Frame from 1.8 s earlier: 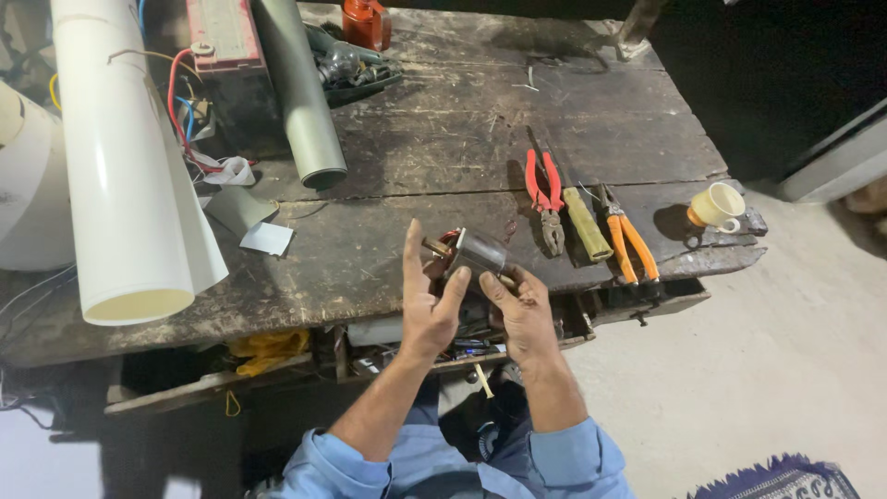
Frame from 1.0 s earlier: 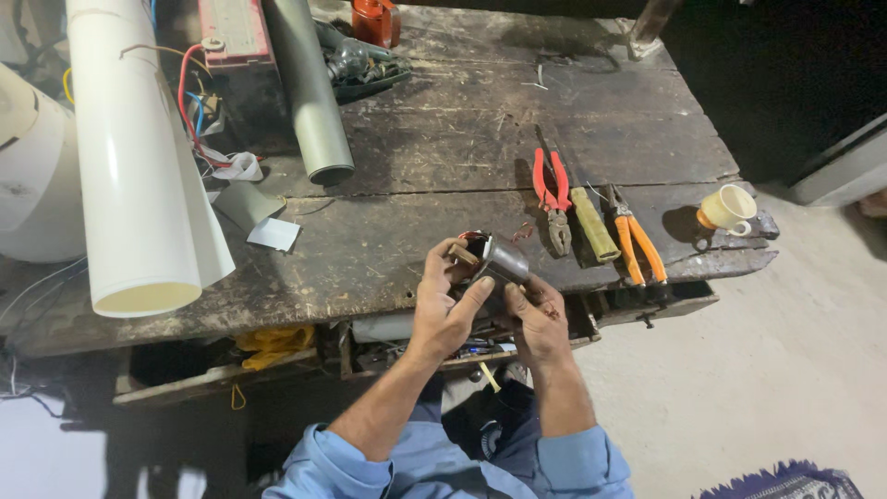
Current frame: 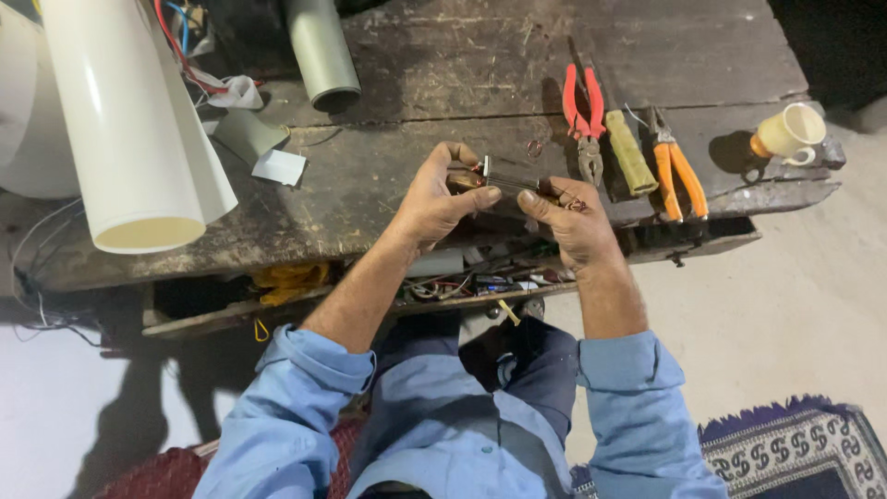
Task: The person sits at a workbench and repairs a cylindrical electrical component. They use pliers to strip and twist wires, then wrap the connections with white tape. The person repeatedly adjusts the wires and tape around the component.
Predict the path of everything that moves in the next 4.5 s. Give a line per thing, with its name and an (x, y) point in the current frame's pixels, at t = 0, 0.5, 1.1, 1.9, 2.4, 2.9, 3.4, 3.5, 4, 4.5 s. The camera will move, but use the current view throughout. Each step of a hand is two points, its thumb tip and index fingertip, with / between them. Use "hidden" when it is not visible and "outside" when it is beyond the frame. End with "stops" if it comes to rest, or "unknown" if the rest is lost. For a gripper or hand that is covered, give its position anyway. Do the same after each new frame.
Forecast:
white tying tape: hidden hidden hidden hidden hidden (525, 310) (576, 361) (565, 371) (461, 320) (423, 322)
left hand: (495, 192)/(473, 160) (490, 199)/(477, 148) (495, 185)/(485, 137) stops
right hand: (523, 197)/(517, 186) (533, 208)/(567, 187) (394, 302)/(398, 306) (502, 295)/(498, 278) (380, 299)/(382, 302) (544, 347)/(542, 337) (665, 466)/(656, 471) (643, 491)/(636, 483) (504, 367)/(497, 355) (482, 284)/(483, 277)

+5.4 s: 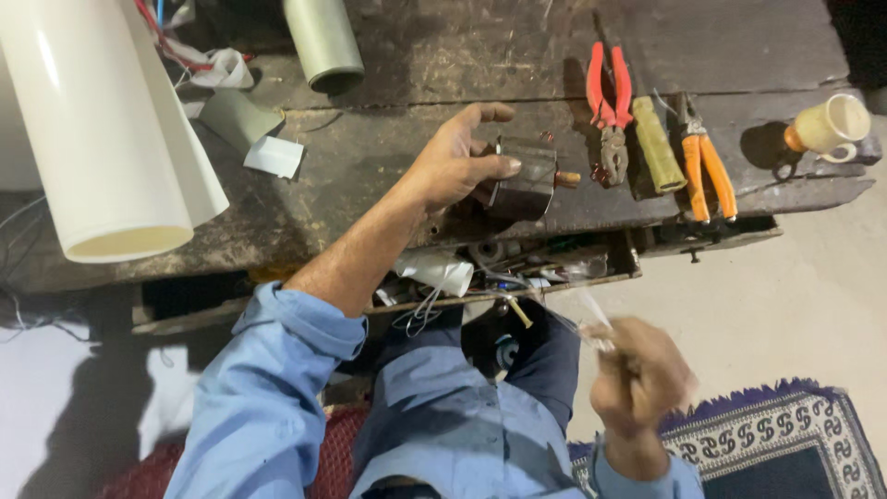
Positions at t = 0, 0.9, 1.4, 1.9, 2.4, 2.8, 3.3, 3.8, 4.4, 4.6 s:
white tying tape: (589, 305) (576, 355) (593, 356) (618, 369) (509, 412) (521, 361) (406, 313) (386, 290) (418, 289) (469, 334)
knife with yellow-green handle: (653, 132) (653, 132) (653, 132) (653, 132) (653, 132) (653, 132) (649, 117) (755, 211) (518, 369) (534, 377)
left hand: (512, 168)/(509, 116) (510, 162)/(508, 106) (504, 157)/(505, 122) (474, 159)/(446, 136) (486, 350)/(479, 328) (480, 307)/(489, 294) (371, 330)/(375, 290) (354, 284)/(350, 281) (391, 281)/(389, 301) (436, 320)/(457, 325)
right hand: (606, 321)/(605, 310) (660, 452)/(663, 465) (696, 486)/(695, 485) outside/(726, 487) outside (588, 494)/(584, 470) (635, 167)/(662, 140) (724, 282)/(733, 261) (530, 414)/(537, 368) (544, 425)/(555, 373)

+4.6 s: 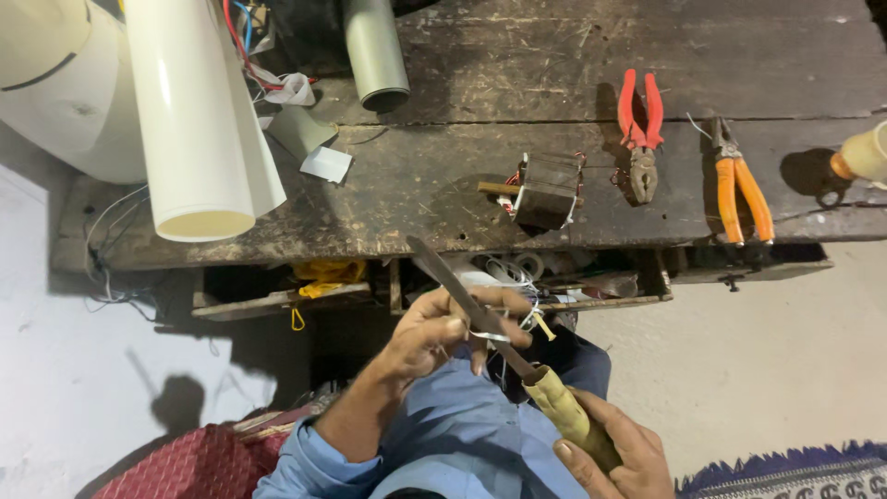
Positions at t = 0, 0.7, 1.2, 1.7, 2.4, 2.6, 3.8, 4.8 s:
white tying tape: (486, 335) (448, 285) (483, 282) (475, 304) (546, 212) (558, 202) (586, 210) (584, 188)
knife with yellow-green handle: (552, 392) (668, 344) (673, 182) (698, 188) stops
left hand: (455, 318)/(475, 326) (471, 315)/(467, 329) (470, 281)/(472, 278) (468, 223)/(489, 222) (565, 220)/(556, 212) (568, 213)/(559, 197) (570, 180)/(568, 163) (554, 178)/(558, 157)
right hand: (560, 443)/(574, 392) (657, 395)/(680, 365) (677, 217)/(707, 190) (498, 339)/(494, 314) (573, 226)/(576, 209) (586, 214)/(589, 204) (597, 228)/(607, 203) (609, 239)/(601, 241)

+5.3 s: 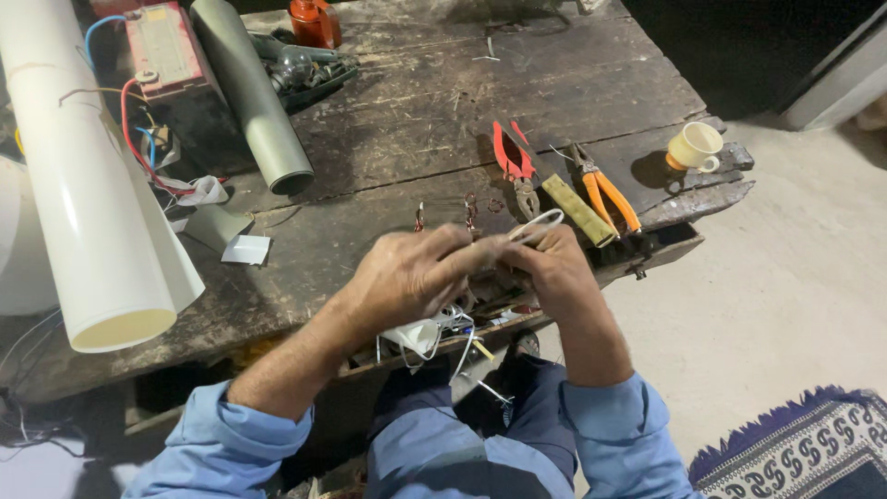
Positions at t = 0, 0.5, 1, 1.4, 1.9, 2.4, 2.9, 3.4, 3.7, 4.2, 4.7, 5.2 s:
metal motor stator with copper windings: (445, 218) (445, 218) (445, 218) (445, 218) (445, 218) (445, 218) (460, 239) stops
white tying tape: (534, 225) (506, 234) (475, 237) (470, 246) (450, 264) (415, 259) (458, 220) (463, 235) (446, 233) (442, 234) stops
left hand: (465, 276)/(499, 240) (452, 291)/(471, 263) (450, 271)/(447, 265) (452, 265)/(446, 257) (455, 274)/(459, 230) (450, 241)/(461, 232) (470, 206)/(466, 204) (473, 211)/(480, 202) (472, 233)/(475, 210) (446, 230)/(479, 210) (460, 228)/(468, 212) (462, 231)/(464, 214)
right hand: (499, 246)/(497, 259) (490, 257)/(489, 266) (492, 246)/(496, 230) (496, 257)/(492, 216) (490, 256)/(485, 231) (479, 255)/(477, 225) (494, 243)/(494, 224) (498, 250)/(492, 232) (494, 249)/(492, 231) (490, 245)/(490, 230) (477, 239)/(469, 222) (464, 228)/(453, 222)

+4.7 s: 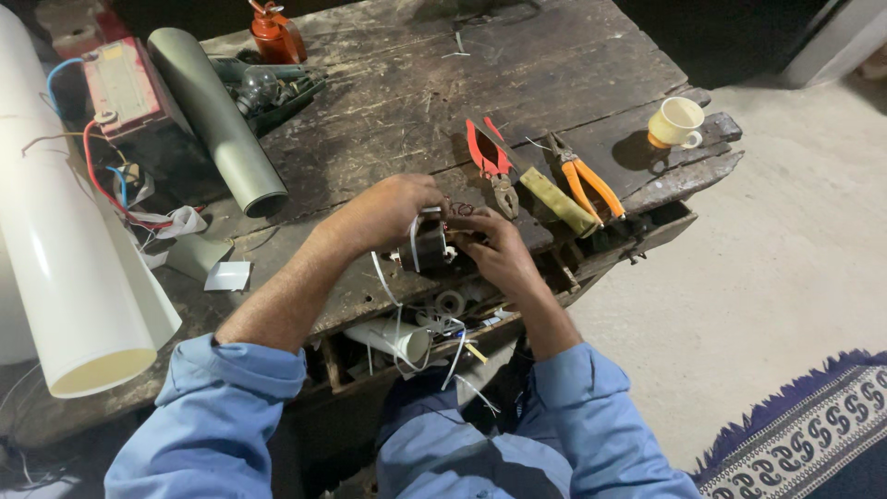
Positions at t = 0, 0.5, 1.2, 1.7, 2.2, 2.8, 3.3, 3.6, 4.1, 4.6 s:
white tying tape: (414, 236) (414, 234) (416, 226) (423, 222) (427, 220) (430, 219) (430, 217) (430, 217) (425, 217) (409, 205)
left hand: (437, 231)/(443, 214) (439, 234)/(441, 216) (439, 221)/(441, 210) (439, 222)/(442, 209) (444, 222)/(443, 209) (443, 218)/(447, 206) (445, 219)/(446, 206) (447, 220)/(446, 207) (443, 218)/(446, 207) (435, 201)/(437, 191)
right hand: (458, 240)/(449, 223) (443, 229)/(433, 225) (459, 243)/(449, 228) (468, 255)/(452, 228) (451, 233)/(452, 222) (454, 248)/(445, 224) (456, 243)/(450, 218) (460, 231)/(460, 211) (470, 229)/(462, 214) (467, 222)/(462, 211)

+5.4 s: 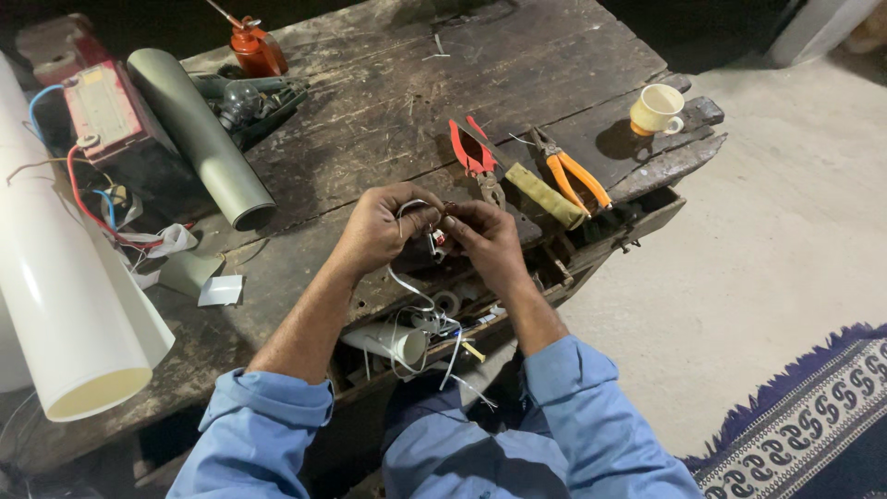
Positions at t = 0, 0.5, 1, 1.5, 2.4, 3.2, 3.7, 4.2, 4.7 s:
white tying tape: (405, 209) (388, 192) (397, 208) (395, 203) (409, 195) (402, 193) (422, 202) (389, 209) (395, 214)
left hand: (433, 213)/(438, 210) (410, 194)/(414, 190) (427, 212)/(433, 209) (425, 208)/(432, 203) (438, 197)/(442, 198) (429, 193)/(435, 188) (435, 208)/(435, 196) (359, 223)/(360, 213) (362, 229)/(359, 224)
right hand: (448, 221)/(444, 212) (448, 222)/(442, 212) (443, 227)/(442, 218) (453, 222)/(448, 218) (453, 224)/(453, 221) (462, 219)/(463, 208) (434, 213)/(433, 210) (434, 204)/(434, 212) (428, 210)/(430, 216)

